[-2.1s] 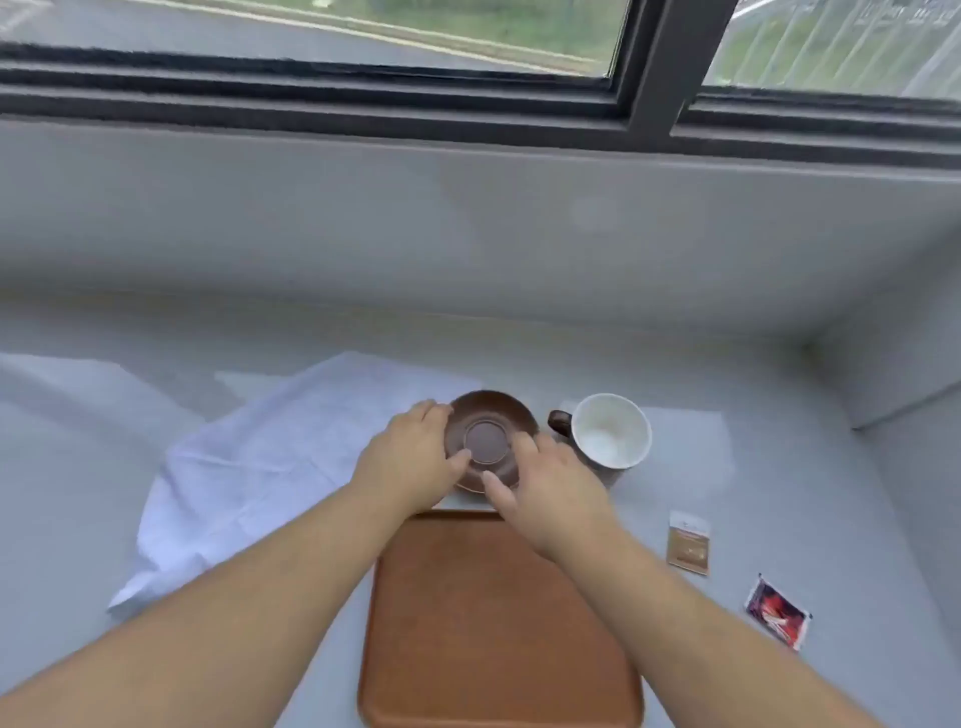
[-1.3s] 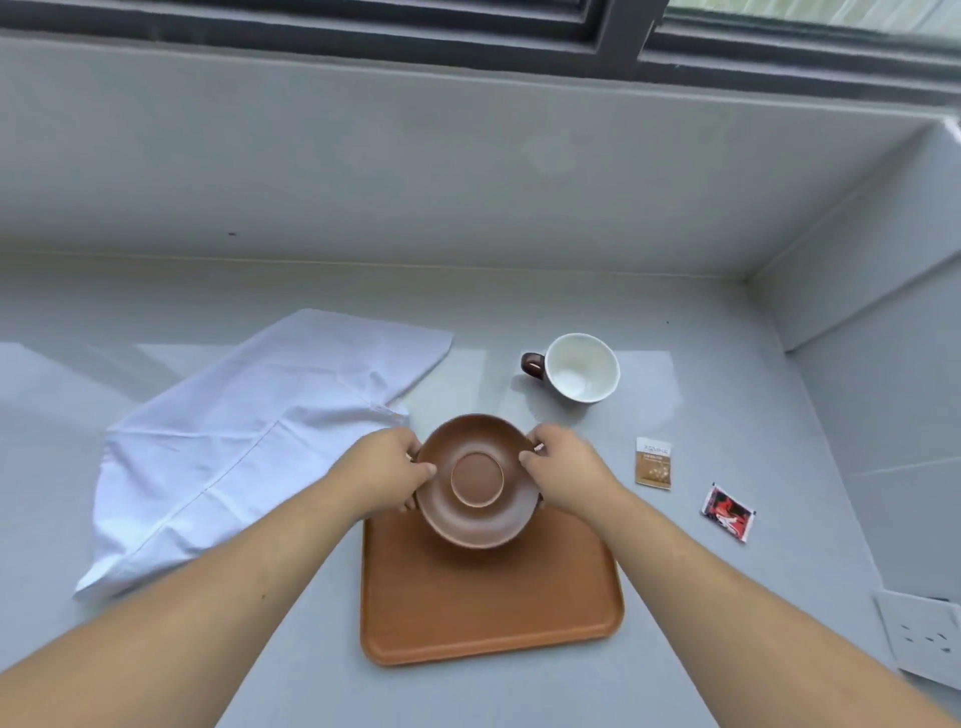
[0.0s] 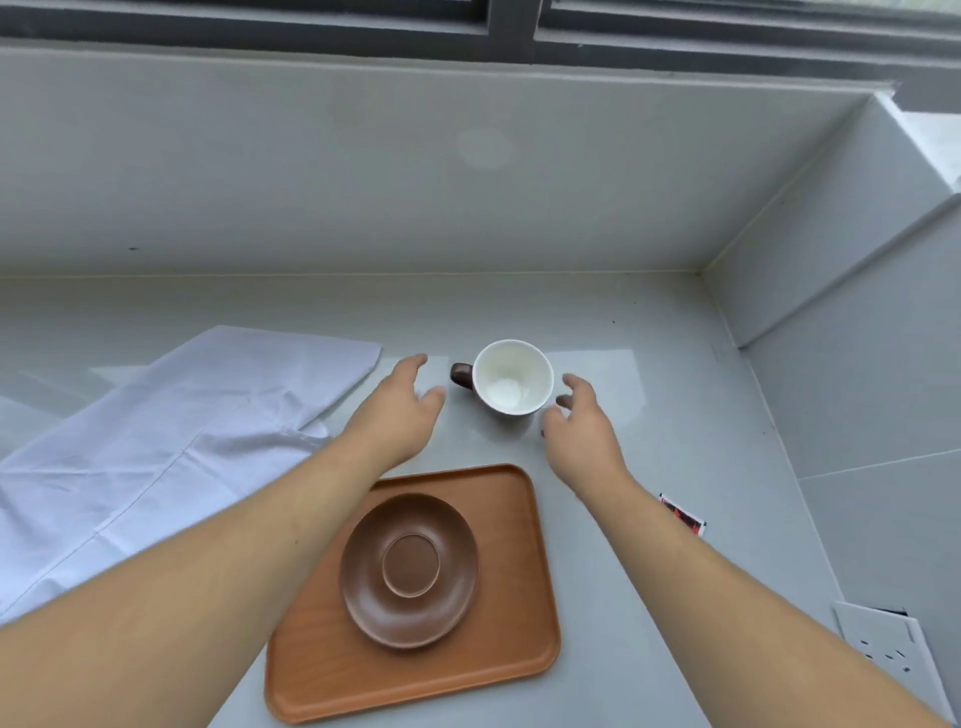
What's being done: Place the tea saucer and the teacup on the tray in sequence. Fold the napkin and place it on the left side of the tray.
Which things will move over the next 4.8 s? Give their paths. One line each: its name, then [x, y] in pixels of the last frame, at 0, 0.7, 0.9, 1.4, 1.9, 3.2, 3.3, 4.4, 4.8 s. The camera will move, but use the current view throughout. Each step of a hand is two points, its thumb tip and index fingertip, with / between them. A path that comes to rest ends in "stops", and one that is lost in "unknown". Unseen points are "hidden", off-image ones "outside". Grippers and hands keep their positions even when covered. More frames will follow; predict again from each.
brown teacup with white inside: [512, 378] [452, 437] [419, 511] [405, 569] [404, 570] [385, 575] stops
white cloth napkin: [173, 447] [173, 447] [173, 447] [173, 447] [173, 447] [130, 446] [94, 423] outside outside
left hand: [437, 386]/[423, 355] [398, 439]/[397, 450] [360, 513]/[348, 530] [342, 571]/[332, 588] [344, 569]/[331, 573] outside outside outside outside
right hand: [555, 409]/[562, 377] [492, 438]/[484, 418] [459, 512]/[450, 486] [448, 566]/[437, 527] [440, 563]/[436, 529] outside [4, 390]/[2, 386] outside outside

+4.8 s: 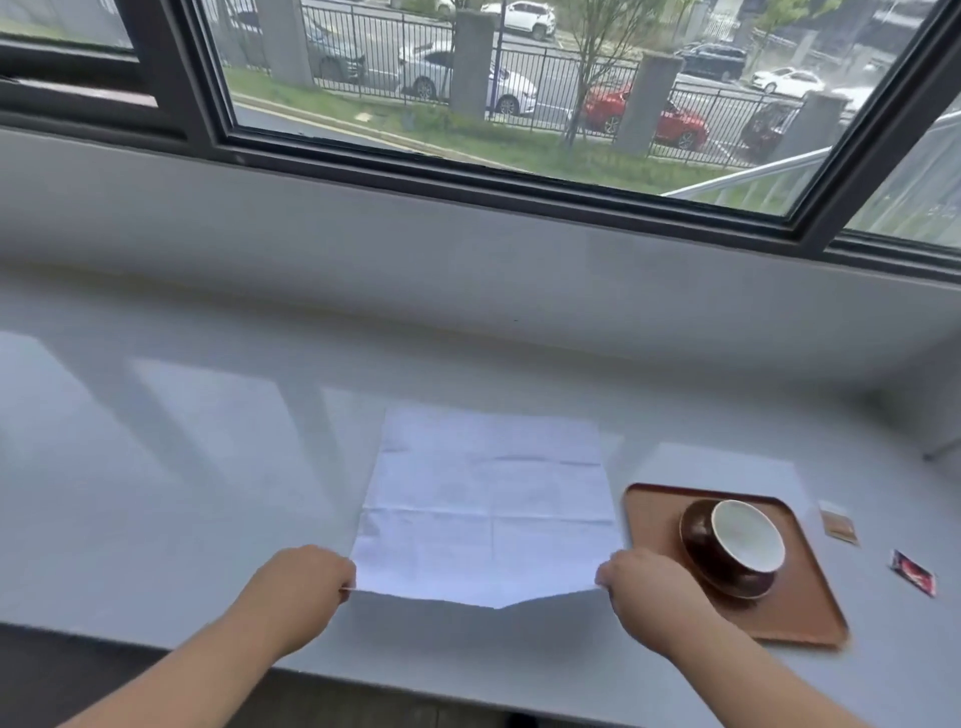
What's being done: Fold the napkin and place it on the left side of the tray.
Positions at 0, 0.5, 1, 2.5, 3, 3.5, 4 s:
white cloth napkin: [490, 507] [484, 506] [492, 482] [491, 465] [493, 446] [488, 447] [485, 443]
left hand: [331, 582]/[336, 598] [346, 488]/[338, 502] [387, 426]/[380, 437] [405, 514]/[394, 497] [392, 435]/[384, 448] [382, 434]/[365, 435] [384, 467]/[384, 466]
right hand: [635, 586]/[612, 591] [609, 478]/[613, 490] [597, 423]/[594, 431] [601, 463]/[603, 469] [586, 418]/[593, 423] [587, 412]/[588, 411] [591, 443]/[589, 444]

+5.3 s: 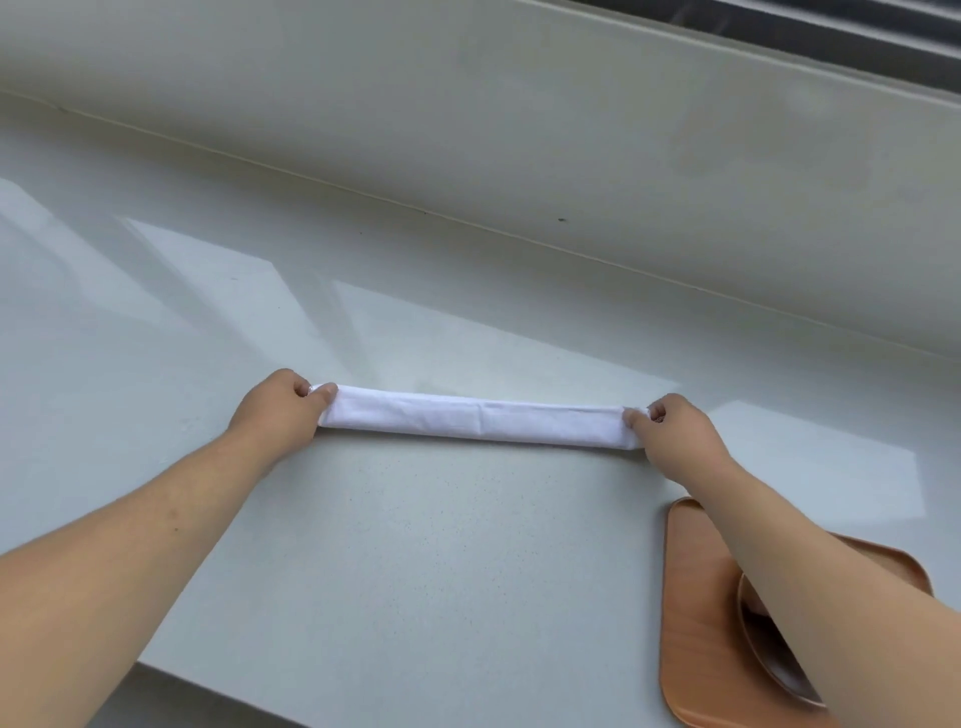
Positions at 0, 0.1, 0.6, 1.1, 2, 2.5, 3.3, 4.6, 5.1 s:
white cloth napkin: [479, 419] [477, 412] [486, 453] [675, 440] [710, 527] [774, 536] [905, 641] [748, 644] [746, 636]
left hand: [324, 382]/[306, 404] [316, 368]/[306, 398] [380, 308]/[380, 289] [656, 446]/[646, 422] [698, 516]/[694, 504] [701, 675]/[678, 668] [801, 669]/[772, 656] [708, 686]/[646, 705] [715, 706]/[652, 709]
right hand: [633, 408]/[652, 426] [633, 406]/[648, 427] [612, 451]/[618, 436] [641, 450]/[629, 434] [717, 398]/[708, 373] [778, 431]/[760, 423] [797, 467]/[790, 457] [691, 516]/[738, 505] [699, 513]/[723, 500]

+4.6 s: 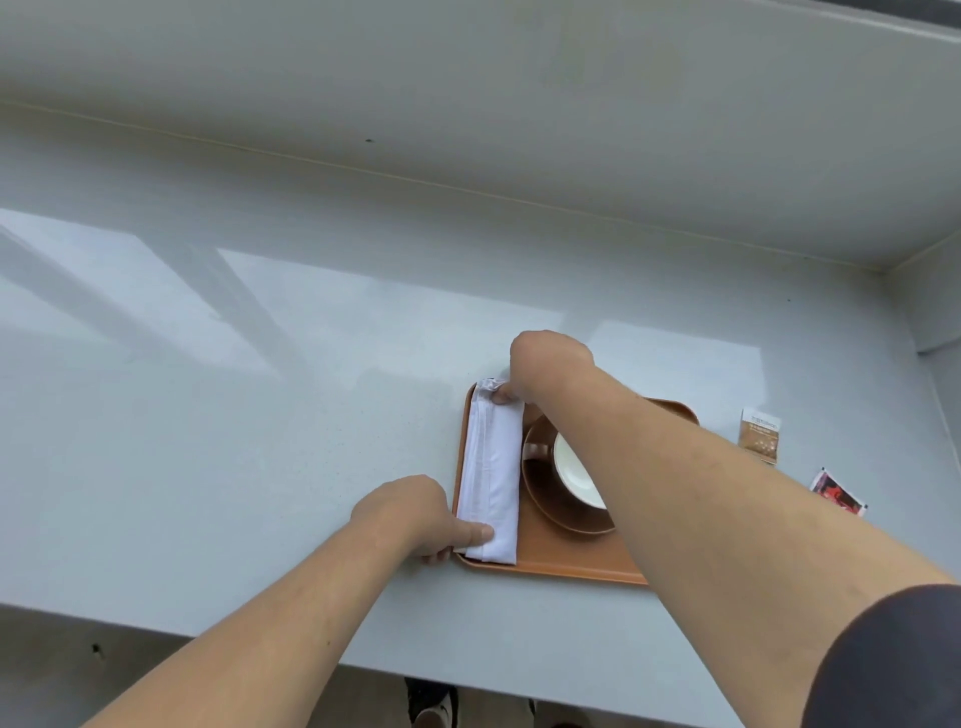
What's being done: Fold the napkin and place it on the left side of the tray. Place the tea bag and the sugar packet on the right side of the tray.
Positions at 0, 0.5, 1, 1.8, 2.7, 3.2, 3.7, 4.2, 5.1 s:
white cloth napkin: [491, 474] [494, 469] [501, 470] [552, 503] stops
brown and white sugar packet: [758, 435] [758, 435] [758, 435] [758, 435] [767, 429] [681, 408] [648, 420] stops
red tea bag packet: [839, 495] [839, 495] [839, 495] hidden [831, 495] [730, 415] [682, 425] [680, 439] [675, 429]
left hand: [490, 531]/[433, 554] [496, 546]/[437, 556] [499, 531]/[436, 549] [718, 408]/[703, 399] [760, 438]/[752, 416] [686, 400]/[671, 395] [646, 411]/[641, 394] [654, 430]/[619, 392] [652, 426]/[619, 386]
right hand: [490, 395]/[526, 376] [499, 392]/[520, 377] [502, 383]/[530, 378] [797, 433]/[798, 426] [847, 504]/[854, 487] [733, 427]/[752, 435] [674, 430]/[702, 437] [673, 447]/[718, 450] [672, 434]/[719, 448]

